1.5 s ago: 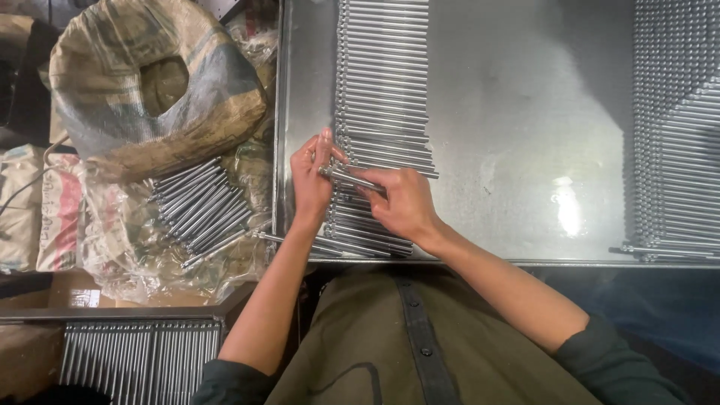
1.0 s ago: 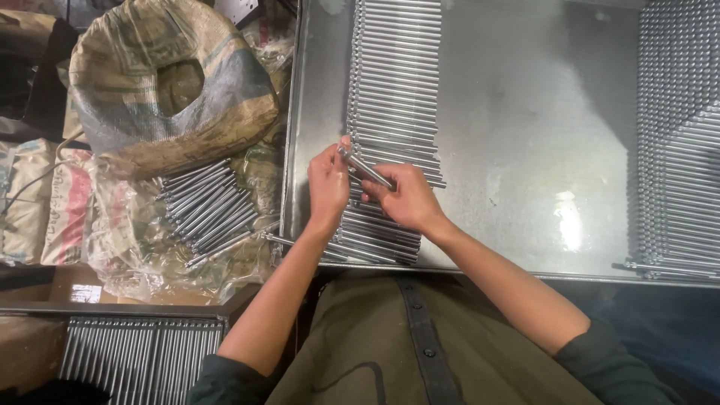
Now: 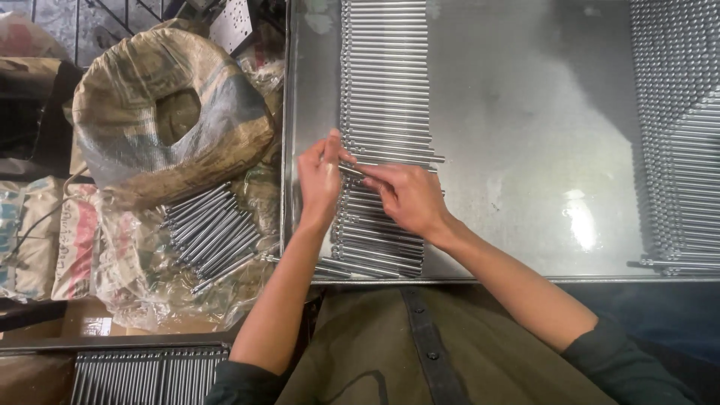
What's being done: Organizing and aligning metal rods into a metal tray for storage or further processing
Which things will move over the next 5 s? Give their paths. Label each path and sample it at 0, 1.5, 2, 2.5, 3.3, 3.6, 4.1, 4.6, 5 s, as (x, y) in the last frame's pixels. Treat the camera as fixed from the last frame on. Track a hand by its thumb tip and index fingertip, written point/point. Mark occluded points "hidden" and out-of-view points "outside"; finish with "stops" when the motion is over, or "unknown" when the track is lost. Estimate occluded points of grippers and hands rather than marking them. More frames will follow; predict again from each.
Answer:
small metal ring gauge: hidden (301, 193) (300, 192) (289, 186) (307, 186) (308, 191) hidden hidden hidden
bunch of steel rods: hidden hidden (647, 229) (639, 222) (513, 198) (513, 195) (409, 201) (380, 206) (379, 200)
left hand: (326, 131)/(346, 158) (294, 168)/(308, 179) (294, 170)/(304, 182) (282, 159)/(292, 177) (301, 159)/(314, 175) (300, 163)/(316, 183) (353, 151)/(362, 181) (297, 143)/(323, 165) (338, 145)/(348, 170)

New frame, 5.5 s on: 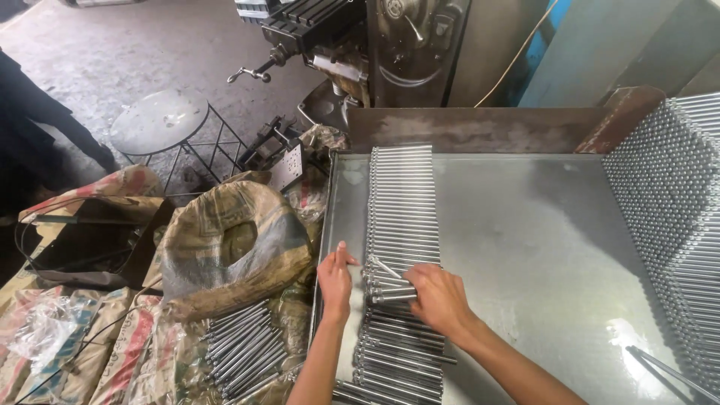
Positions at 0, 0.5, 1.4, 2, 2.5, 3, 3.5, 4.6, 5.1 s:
bunch of steel rods: (396, 288) (392, 271) (394, 268) (395, 269) (395, 265) (393, 270) (406, 263) (399, 283) hidden
left hand: (341, 244)/(357, 264) (379, 239)/(382, 265) (364, 234)/(375, 256) (369, 238)/(365, 266) (358, 237)/(374, 251) (366, 241)/(372, 267) (373, 242)/(384, 263) (311, 248)/(326, 268) (374, 268)/(358, 247)
right hand: (422, 298)/(410, 283) (396, 285)/(393, 283) (409, 287)/(401, 272) (389, 278)/(396, 288) (420, 271)/(394, 253) (413, 281)/(394, 275) (402, 280)/(391, 276) (430, 289)/(406, 268) (417, 311)/(433, 264)

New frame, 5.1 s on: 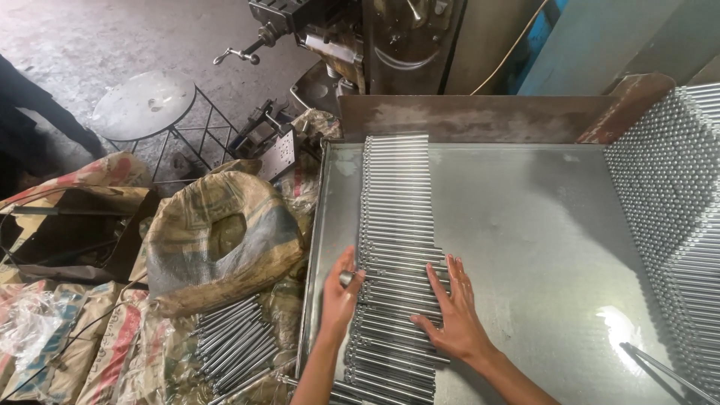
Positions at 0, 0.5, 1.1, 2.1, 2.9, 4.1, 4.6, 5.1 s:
small metal ring gauge: (347, 278) (357, 280) (356, 278) (356, 297) (349, 318) (347, 328) (351, 317) (354, 320)
left hand: (366, 270)/(350, 246) (375, 275)/(358, 245) (375, 275)/(356, 246) (374, 296)/(357, 261) (370, 317)/(358, 282) (367, 324)/(356, 291) (370, 313)/(358, 280) (373, 314)/(362, 281)
right hand: (411, 314)/(428, 264) (395, 306)/(410, 253) (451, 266)/(463, 238) (375, 306)/(402, 260) (433, 353)/(398, 324) (419, 361)/(400, 345) (418, 307)/(413, 288) (415, 283)/(411, 269)

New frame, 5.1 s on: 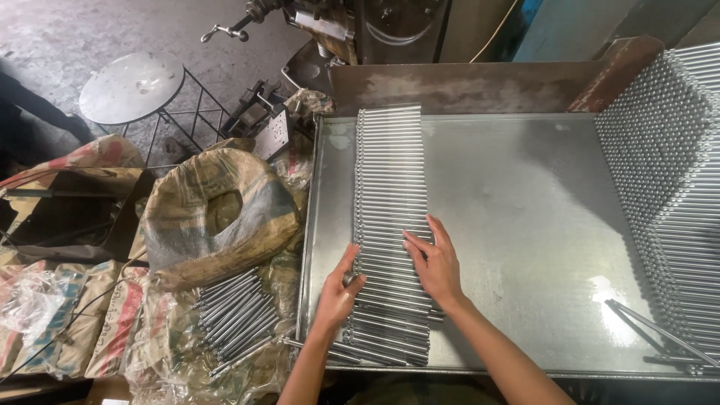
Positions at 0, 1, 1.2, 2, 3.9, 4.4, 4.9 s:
small metal ring gauge: (350, 279) (351, 288) (350, 287) (342, 284) (391, 252) (392, 251) (374, 247)
bunch of steel rods: hidden hidden hidden hidden (668, 268) (638, 266) (708, 268)
left hand: (368, 273)/(356, 243) (369, 281)/(356, 252) (365, 278)/(350, 250) (358, 279)/(346, 249) (415, 285)/(407, 259) (402, 259)/(386, 244) (373, 238)/(380, 245)
right hand: (408, 244)/(404, 232) (407, 298)/(434, 257) (428, 283)/(450, 253) (425, 281)/(436, 246) (659, 271)/(703, 255) (637, 288)/(643, 254) (695, 249)/(717, 260)

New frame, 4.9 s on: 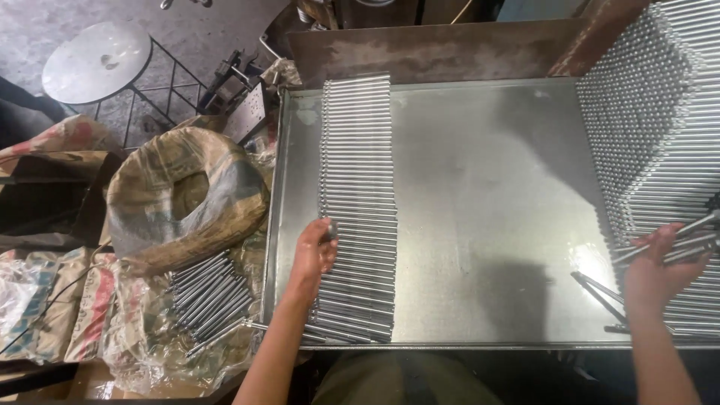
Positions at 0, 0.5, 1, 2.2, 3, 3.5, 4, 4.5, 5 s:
small metal ring gauge: (330, 232) (302, 249) hidden hidden hidden hidden hidden hidden hidden
bunch of steel rods: (673, 244) (522, 257) (356, 234) (331, 248) (337, 247) (338, 237) (322, 251) (333, 248) (329, 250)
left hand: (328, 222)/(337, 229) (301, 230)/(312, 235) (308, 196)/(319, 221) (314, 212)/(324, 236) (311, 216)/(316, 243) (287, 212)/(306, 232) (310, 214)/(320, 240) (297, 215)/(311, 238) (300, 215)/(316, 237)
right hand: (661, 226)/(683, 235) (497, 248)/(497, 246) (352, 256)/(351, 254) (336, 263)/(334, 269) (345, 269)/(348, 265) (353, 254)/(347, 237) (325, 262)/(325, 267) (334, 257)/(331, 256) (342, 256)/(339, 250)

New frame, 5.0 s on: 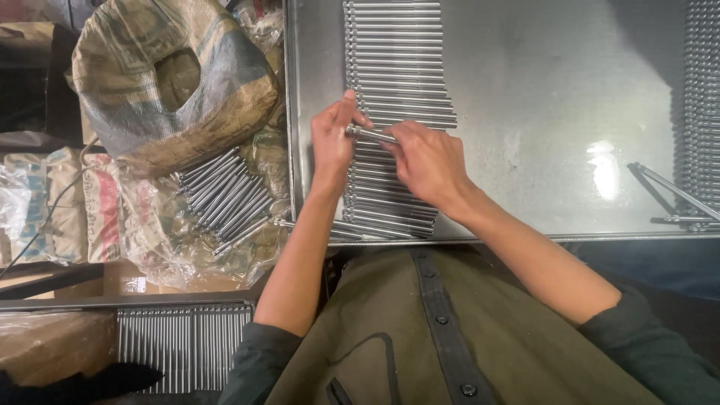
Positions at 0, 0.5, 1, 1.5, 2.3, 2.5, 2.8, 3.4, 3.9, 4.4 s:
small metal ring gauge: hidden hidden hidden (310, 70) outside outside outside (331, 27) (357, 105) (350, 99)
steel rod: (678, 191) (678, 191) (678, 191) (678, 191) (678, 191) (678, 191) (678, 191) (650, 192) (627, 136) (391, 114)
long row of steel rods: (397, 90) (397, 90) (394, 67) (394, 52) (396, 57) (394, 52) (393, 62) (392, 73) stops
left hand: (342, 89)/(362, 119) (348, 93)/(365, 124) (296, 79)/(319, 104) (298, 38)/(322, 66) outside outside outside (360, 7)/(353, 2) (352, 72)/(373, 98) (334, 55)/(355, 87)
right hand: (394, 142)/(389, 135) (388, 145)/(377, 142) (407, 127)/(395, 103) outside outside outside outside (636, 210)/(647, 167) (637, 131)/(651, 119) (408, 114)/(391, 103)

